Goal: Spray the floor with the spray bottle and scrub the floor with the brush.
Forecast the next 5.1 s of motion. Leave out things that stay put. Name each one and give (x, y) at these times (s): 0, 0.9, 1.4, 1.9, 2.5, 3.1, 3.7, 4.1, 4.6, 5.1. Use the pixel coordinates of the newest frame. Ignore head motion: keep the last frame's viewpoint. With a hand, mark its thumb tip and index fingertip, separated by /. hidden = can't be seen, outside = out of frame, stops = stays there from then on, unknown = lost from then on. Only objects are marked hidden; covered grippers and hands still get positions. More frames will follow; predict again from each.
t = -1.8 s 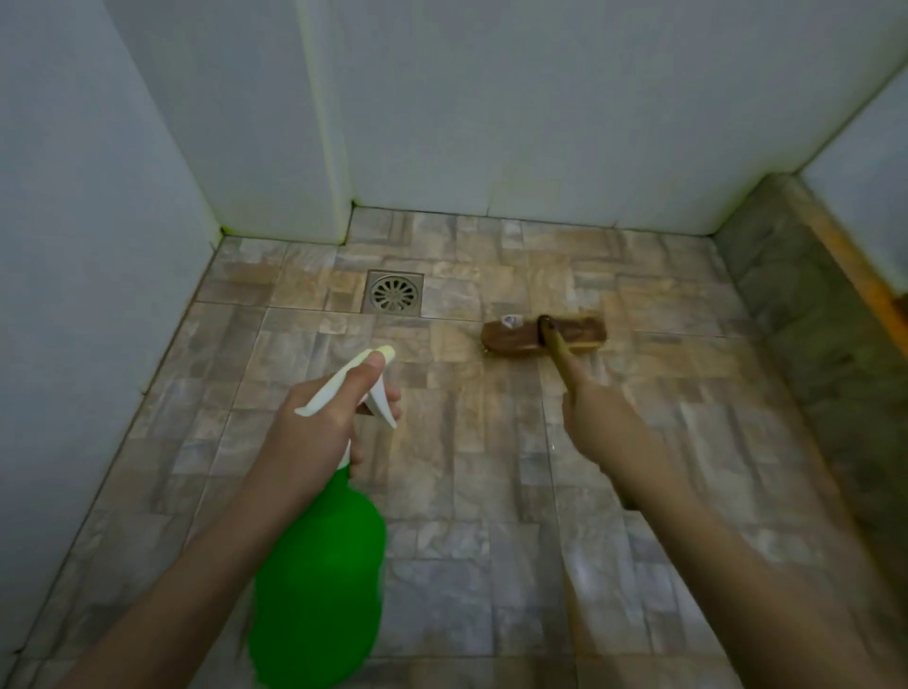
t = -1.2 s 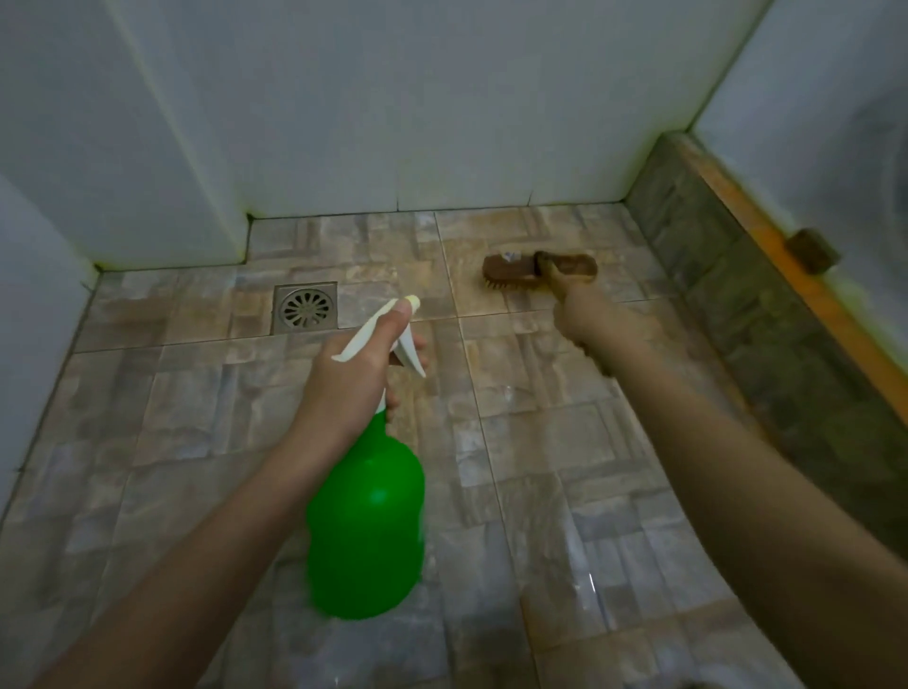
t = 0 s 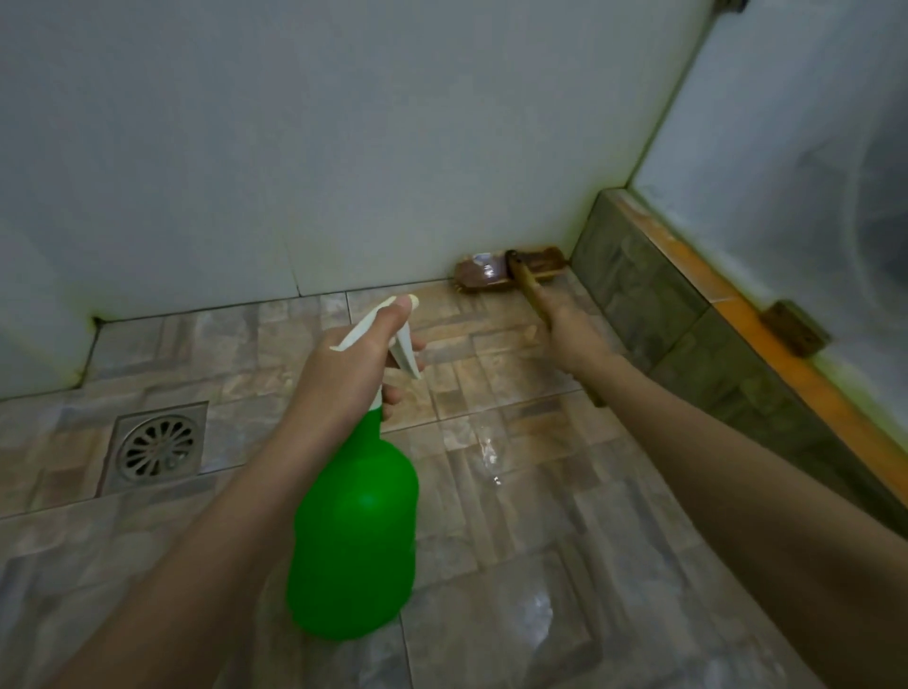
green spray bottle: (357, 504) (395, 356) (356, 364) (291, 390) (72, 483) outside outside outside hidden hidden
wooden scrub brush: (516, 273) (515, 272) (507, 271) (530, 276) (264, 303) (180, 321) (98, 383) (5, 442) outside outside
left hand: (401, 291)/(422, 328) (429, 198)/(433, 231) (405, 209)/(403, 232) (321, 216)/(334, 245) (101, 261)/(130, 289) outside outside outside unknown
right hand: (539, 326)/(535, 282) (531, 327)/(529, 287) (536, 324)/(524, 281) (540, 329)/(536, 269) (290, 356)/(274, 295) (210, 391)/(211, 343) (151, 466)/(120, 389) (96, 505)/(6, 429) outside outside

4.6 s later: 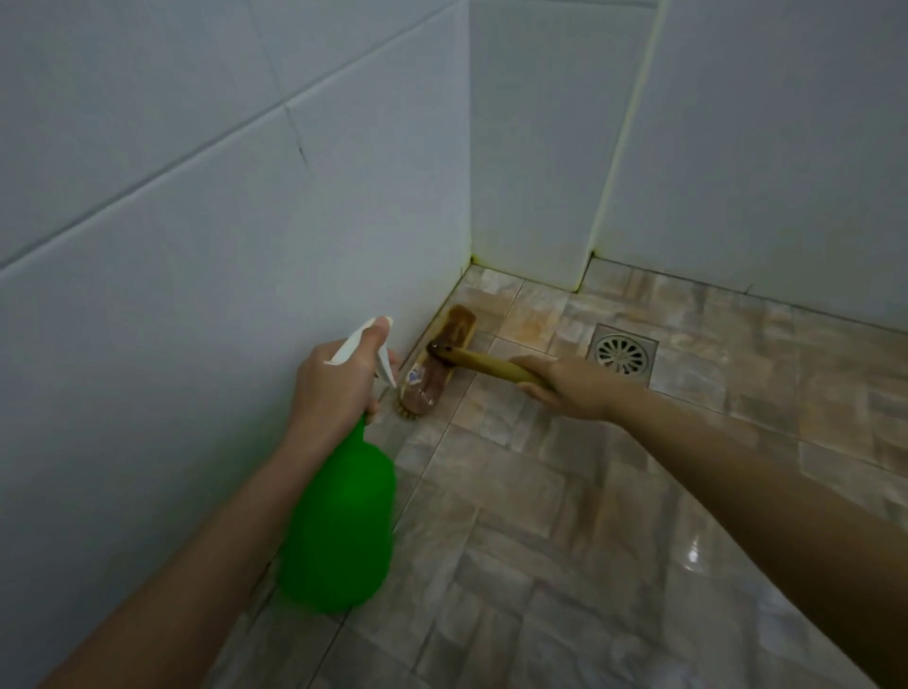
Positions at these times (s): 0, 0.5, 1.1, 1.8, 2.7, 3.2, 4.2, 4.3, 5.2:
green spray bottle: (343, 497) (359, 489) (304, 527) (246, 637) outside outside hidden hidden hidden
wooden scrub brush: (444, 358) (433, 354) (465, 286) (393, 404) (357, 485) (263, 635) outside outside outside
left hand: (383, 309)/(405, 356) (384, 304)/(401, 355) (326, 341)/(356, 364) (265, 401)/(293, 410) outside outside unknown
right hand: (520, 382)/(512, 356) (486, 387)/(511, 403) (509, 308)/(547, 328) (451, 433)/(484, 450) (406, 519)/(428, 524) outside outside outside outside

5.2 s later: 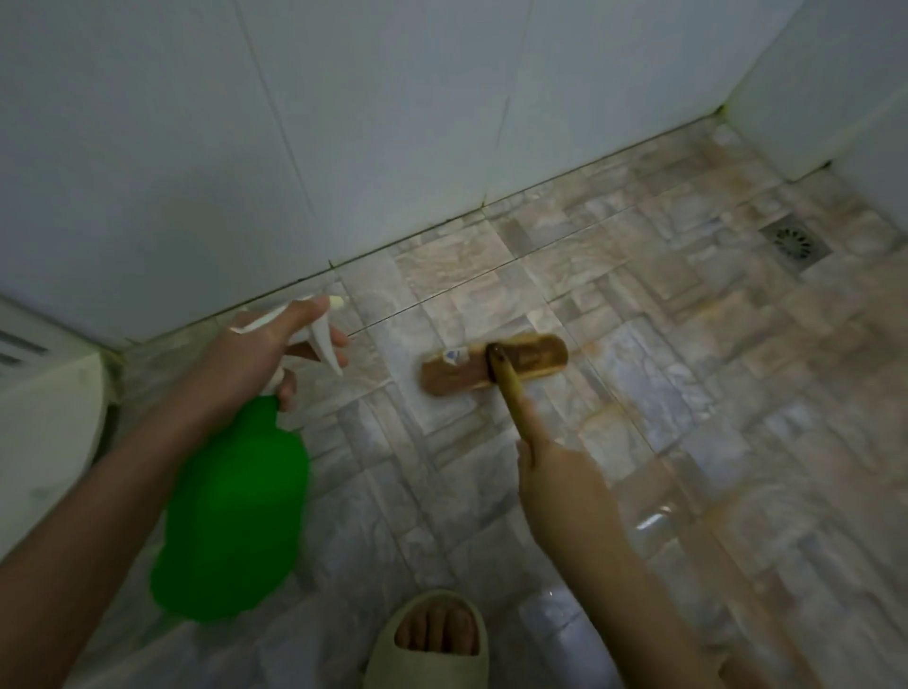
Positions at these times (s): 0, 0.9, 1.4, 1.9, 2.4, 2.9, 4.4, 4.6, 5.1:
green spray bottle: (238, 494) (383, 444) (474, 437) (546, 424) (583, 386) (665, 337) (900, 453) outside outside
wooden scrub brush: (498, 365) (604, 366) (704, 352) (756, 324) (775, 316) (813, 327) outside outside outside
left hand: (322, 293)/(348, 324) (488, 289)/(492, 338) (593, 299)/(593, 340) (674, 295)/(667, 330) (702, 263)/(702, 292) (799, 206)/(797, 241) outside outside outside
right hand: (525, 439)/(516, 363) (616, 435)/(617, 364) (699, 416)/(717, 341) (761, 384)/(762, 308) (786, 372)/(785, 301) (797, 378)/(826, 315) outside outside outside

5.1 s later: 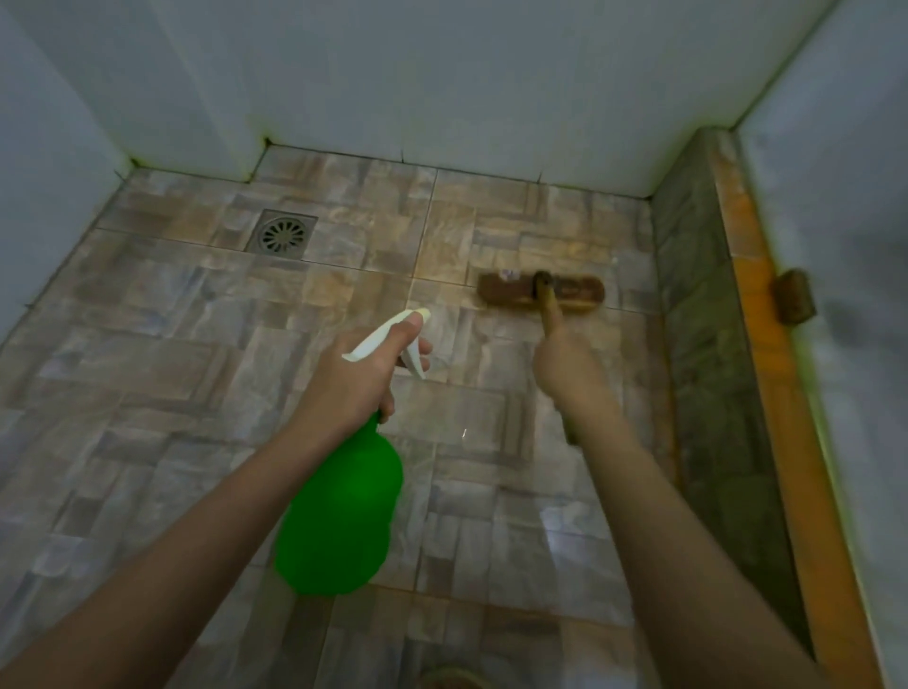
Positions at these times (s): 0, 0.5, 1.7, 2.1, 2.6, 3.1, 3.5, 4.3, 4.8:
green spray bottle: (343, 483) (372, 485) (486, 401) (422, 382) (412, 366) (423, 332) (422, 277) (409, 230) (408, 231)
wooden scrub brush: (543, 293) (607, 341) (589, 438) (647, 466) (684, 474) (683, 467) (676, 433) (658, 257) (651, 203)
left hand: (423, 308)/(438, 339) (483, 334)/(490, 369) (662, 365)/(632, 389) (558, 296)/(558, 324) (517, 263)/(527, 278) (532, 231)/(539, 251) (516, 165)/(527, 190) (474, 119)/(485, 143) (465, 110)/(475, 126)
right hand: (554, 346)/(550, 275) (592, 418)/(620, 346) (577, 524)/(565, 480) (547, 426)/(570, 435) (587, 433)/(595, 448) (582, 433)/(590, 444) (579, 412)/(588, 422) (577, 229)/(586, 236) (579, 172)/(587, 188)

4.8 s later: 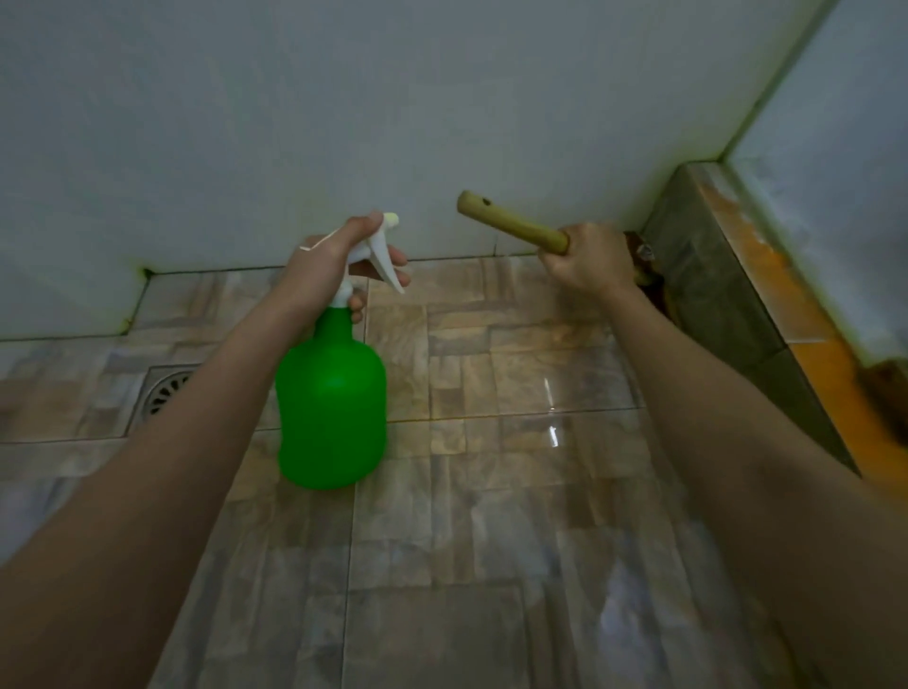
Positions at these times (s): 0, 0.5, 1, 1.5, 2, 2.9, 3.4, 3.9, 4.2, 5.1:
green spray bottle: (332, 386) (309, 462) (316, 508) (311, 523) (349, 641) outside outside outside outside outside
wooden scrub brush: (643, 270) (606, 327) (621, 403) (618, 378) (682, 565) outside outside outside outside outside
left hand: (375, 215)/(397, 225) (347, 260)/(380, 271) (349, 301)/(390, 341) (350, 319)/(389, 336) (414, 404)/(454, 402) outside outside outside outside outside
right hand: (543, 247)/(555, 259) (574, 358)/(588, 336) (637, 513)/(657, 436) (653, 459)/(630, 363) (730, 687)/(705, 560) outside outside outside outside outside

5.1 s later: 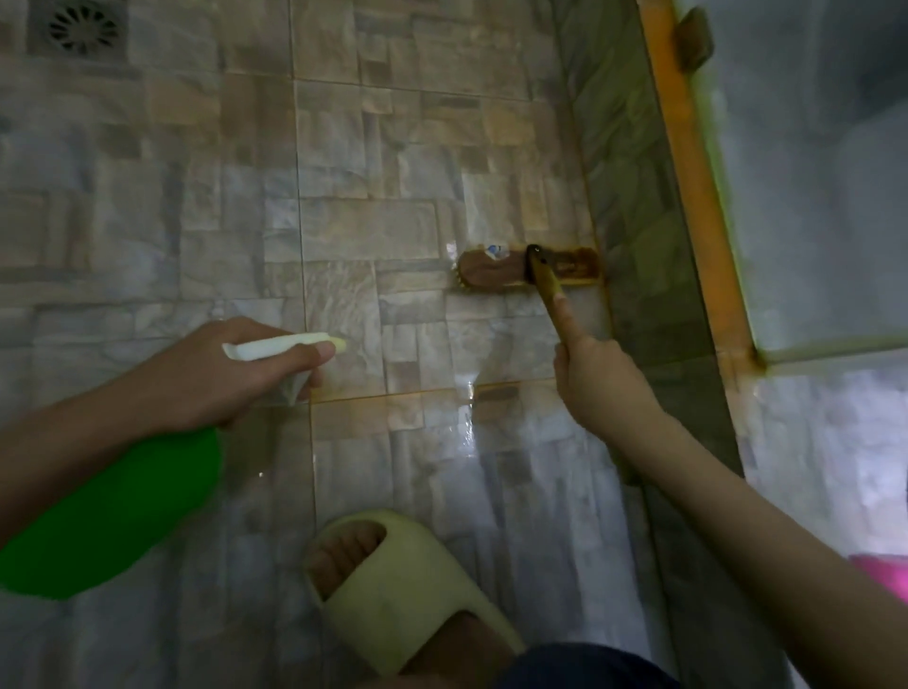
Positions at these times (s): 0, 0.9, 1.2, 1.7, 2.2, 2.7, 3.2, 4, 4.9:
green spray bottle: (128, 486) (115, 582) (156, 594) (155, 601) (159, 583) (55, 618) outside outside outside
wooden scrub brush: (535, 270) (524, 301) (533, 431) (559, 448) (572, 363) (419, 452) (407, 590) (322, 523) (253, 248)
left hand: (340, 334)/(322, 382) (345, 409)/(282, 482) (382, 423)/(335, 484) (378, 435)/(358, 467) (363, 417)/(349, 459) (252, 424)/(272, 451) (197, 561)/(222, 543) (132, 523)/(165, 498) outside/(97, 370)
right hand: (566, 348)/(571, 285) (550, 378)/(554, 311) (569, 508)/(565, 428) (584, 538)/(584, 461) (591, 431)/(588, 362) (482, 534)/(455, 466) (518, 671)/(470, 615) (429, 582)/(362, 556) (331, 322)/(259, 242)

